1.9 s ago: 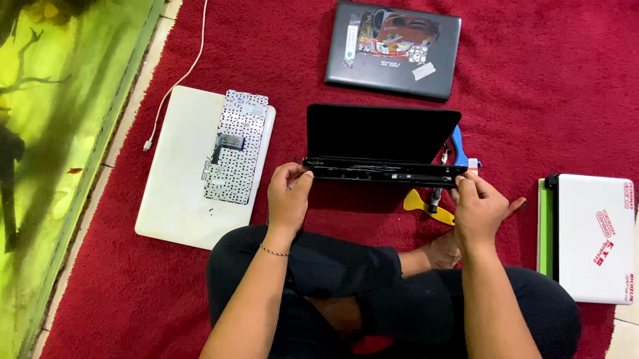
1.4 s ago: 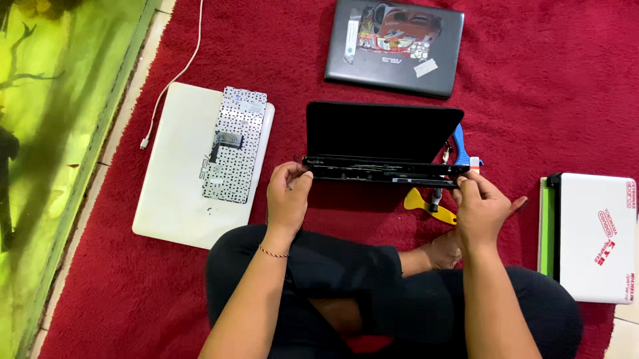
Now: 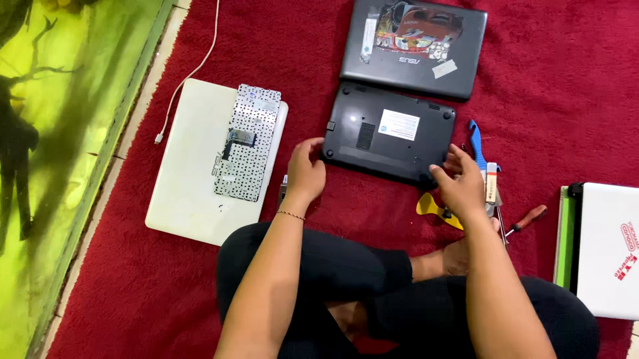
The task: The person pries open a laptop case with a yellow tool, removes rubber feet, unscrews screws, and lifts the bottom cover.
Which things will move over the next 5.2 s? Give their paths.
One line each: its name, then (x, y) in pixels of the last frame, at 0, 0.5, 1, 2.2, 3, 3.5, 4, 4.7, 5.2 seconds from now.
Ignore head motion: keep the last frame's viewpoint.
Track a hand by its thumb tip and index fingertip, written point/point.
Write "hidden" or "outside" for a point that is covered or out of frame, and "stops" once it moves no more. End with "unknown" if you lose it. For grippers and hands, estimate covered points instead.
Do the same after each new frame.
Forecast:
small black laptop: (389, 134) (391, 139) (392, 144) (405, 136) (385, 140) (379, 141) (362, 159) (382, 148) (382, 151)
black laptop bottom cover: (389, 134) (391, 139) (392, 144) (406, 129) (386, 133) (382, 136) (366, 153) (382, 148) (382, 151)
round rubber foot: (329, 154) (333, 164) hidden hidden hidden hidden hidden (326, 174) (326, 176)
left hand: (318, 166)/(323, 142) (322, 164)/(323, 141) (336, 168)/(330, 150) (334, 147)/(325, 122) (305, 130)/(304, 116) (318, 126)/(308, 111) (328, 147)/(307, 126) (341, 182)/(319, 153) (330, 185)/(316, 159)
right hand: (432, 169)/(451, 146) (437, 165)/(450, 156) (432, 163)/(456, 152) (466, 155)/(494, 130) (447, 166)/(471, 148) (433, 168)/(449, 148) (405, 212)/(417, 198) (432, 200)/(434, 186) (427, 193)/(429, 189)

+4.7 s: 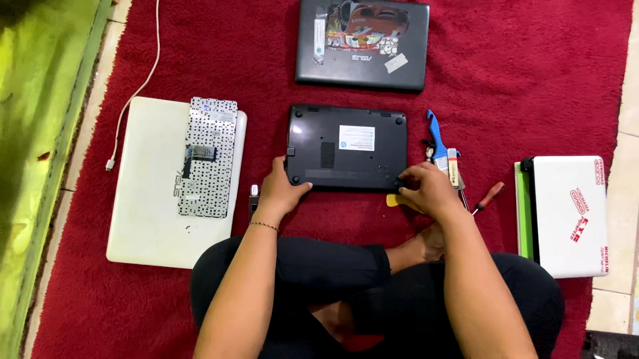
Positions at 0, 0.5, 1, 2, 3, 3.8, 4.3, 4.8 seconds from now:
round rubber foot: (392, 182) (392, 185) hidden hidden (374, 215) stops
round rubber foot: (296, 179) (295, 182) hidden hidden hidden hidden hidden (324, 210)
left hand: (311, 186)/(285, 159) (301, 191)/(284, 166) (307, 193)/(283, 159) (343, 190)/(347, 170) (289, 171)/(293, 168) (290, 168)/(293, 171) (295, 167)/(292, 162) (298, 168)/(290, 161)
right hand: (401, 192)/(401, 178) (396, 185)/(397, 181) (394, 189)/(401, 184) (398, 193)/(403, 195) (305, 184)/(307, 174) (298, 179)/(308, 179) (298, 187)/(307, 183) (333, 215)/(340, 201)

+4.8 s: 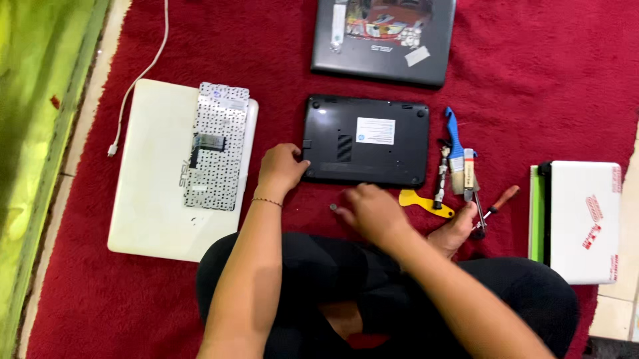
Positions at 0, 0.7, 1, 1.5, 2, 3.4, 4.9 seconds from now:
black and white screwdriver: (441, 177) (474, 169) (505, 159) (452, 176) (448, 176) (448, 175) (440, 175)
left hand: (306, 163)/(299, 154) (310, 173)/(297, 156) (308, 174)/(297, 157) (306, 173)/(298, 158) (279, 156)/(279, 155) (301, 167)/(296, 156) (306, 164)/(298, 149)
right hand: (341, 212)/(348, 198) (480, 177)/(485, 170) (506, 156)/(513, 161) (448, 178)/(459, 178) (449, 176)/(460, 176) (449, 180)/(456, 174) (442, 174)/(446, 158)

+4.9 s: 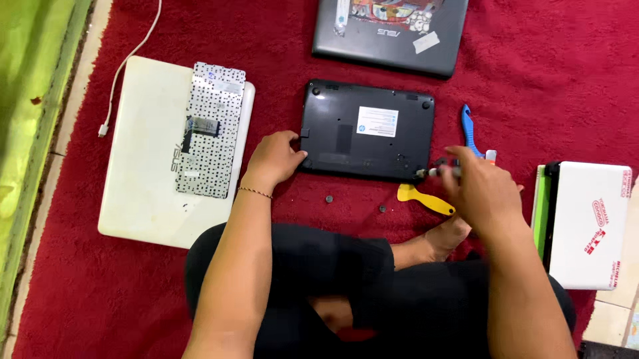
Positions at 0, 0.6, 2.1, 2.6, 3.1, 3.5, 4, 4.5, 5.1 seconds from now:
black and white screwdriver: (443, 172) (439, 172) (448, 171) (449, 171) (447, 173) (445, 169) (402, 150) (345, 163) (340, 163)
left hand: (304, 153)/(298, 137) (306, 154)/(302, 147) (305, 142)/(304, 126) (309, 147)/(306, 127) (322, 152)/(324, 137) (352, 170)/(358, 158) (324, 151)/(326, 152) (277, 153)/(278, 158) (297, 148)/(296, 139)
right hand: (446, 171)/(451, 153) (447, 179)/(441, 174) (447, 174)/(459, 142) (448, 183)/(455, 145) (448, 185)/(454, 156) (454, 172)/(462, 169) (414, 148)/(422, 147) (352, 167)/(360, 158) (345, 167)/(352, 160)

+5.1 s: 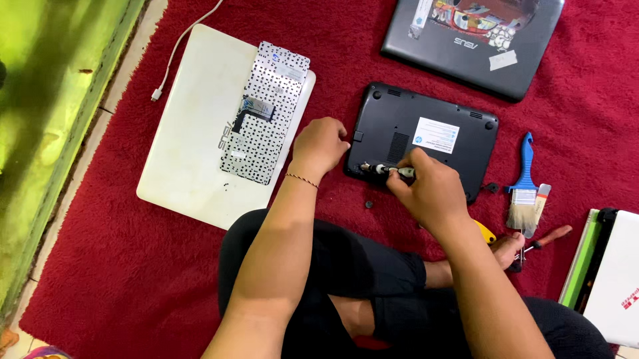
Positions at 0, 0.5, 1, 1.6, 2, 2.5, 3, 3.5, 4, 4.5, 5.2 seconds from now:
black and white screwdriver: (389, 170) (366, 169) (370, 168) (374, 166) (377, 165) (385, 162) (368, 167) (368, 165) (368, 164) (367, 163) (372, 164)
left hand: (345, 145)/(344, 135) (352, 153)/(350, 134) (353, 152)/(351, 136) (352, 148)/(352, 134) (353, 148)/(355, 132) (354, 147)/(354, 128) (352, 145)/(353, 131) (350, 144)/(355, 125) (351, 141)/(357, 124) (352, 161)/(358, 158) (349, 166)/(360, 163)
right hand: (395, 174)/(403, 168) (380, 179)/(375, 179) (371, 182)/(368, 183) (370, 171)/(364, 171) (380, 161)/(392, 161) (393, 158)/(399, 157) (378, 171)/(393, 176) (370, 169)/(357, 154) (377, 170)/(362, 146) (376, 169)/(366, 147) (383, 167)/(376, 152)

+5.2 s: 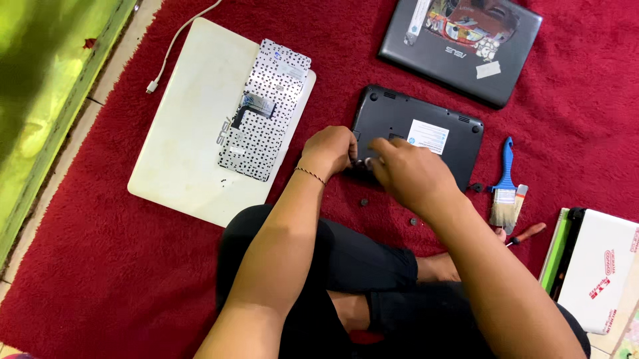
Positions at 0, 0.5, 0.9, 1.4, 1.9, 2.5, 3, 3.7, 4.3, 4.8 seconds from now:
small black laptop: (412, 141) (412, 141) (412, 141) (412, 141) (416, 144) (410, 181) stops
black laptop bottom cover: (412, 141) (412, 141) (412, 141) (412, 141) (413, 144) (418, 143) (452, 115) (415, 137) (410, 139) (409, 140)
black and white screwdriver: (369, 163) (376, 164) (395, 161) (409, 202) (401, 199) stops
left hand: (346, 164)/(357, 162) (344, 163)/(357, 160) (343, 159)/(348, 155) (327, 148)/(331, 150) (359, 140)/(350, 116) (358, 137)/(353, 115) (380, 108)/(372, 66) (347, 133)/(352, 105) (342, 135)/(346, 108) (345, 136)/(348, 108)
right hand: (383, 164)/(376, 150) (384, 167)/(389, 162) (405, 167)/(409, 158) (422, 213)/(420, 201) (442, 163)/(464, 148) (458, 162)/(472, 156) (515, 148)/(533, 138) (463, 179)/(479, 154) (456, 179)/(470, 154) (453, 177)/(467, 154)

